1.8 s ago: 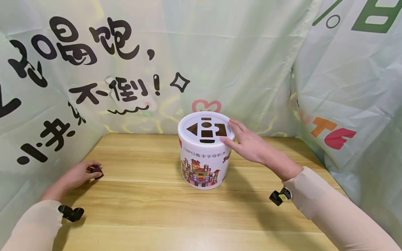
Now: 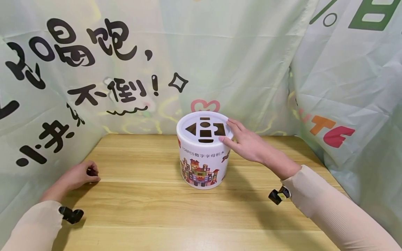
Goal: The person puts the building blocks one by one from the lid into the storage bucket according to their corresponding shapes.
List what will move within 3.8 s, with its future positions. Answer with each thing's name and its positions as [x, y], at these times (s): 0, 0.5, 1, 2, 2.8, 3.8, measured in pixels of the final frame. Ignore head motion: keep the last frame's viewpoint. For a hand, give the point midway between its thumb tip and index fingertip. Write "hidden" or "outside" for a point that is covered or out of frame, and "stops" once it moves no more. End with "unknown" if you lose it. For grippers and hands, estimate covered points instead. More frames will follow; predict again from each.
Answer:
dark purple building block: [92, 172] [99, 165] [112, 154] [143, 130] [171, 118] [190, 121]
left hand: [100, 177] [109, 169] [121, 154] [152, 133] [180, 121] [199, 124]

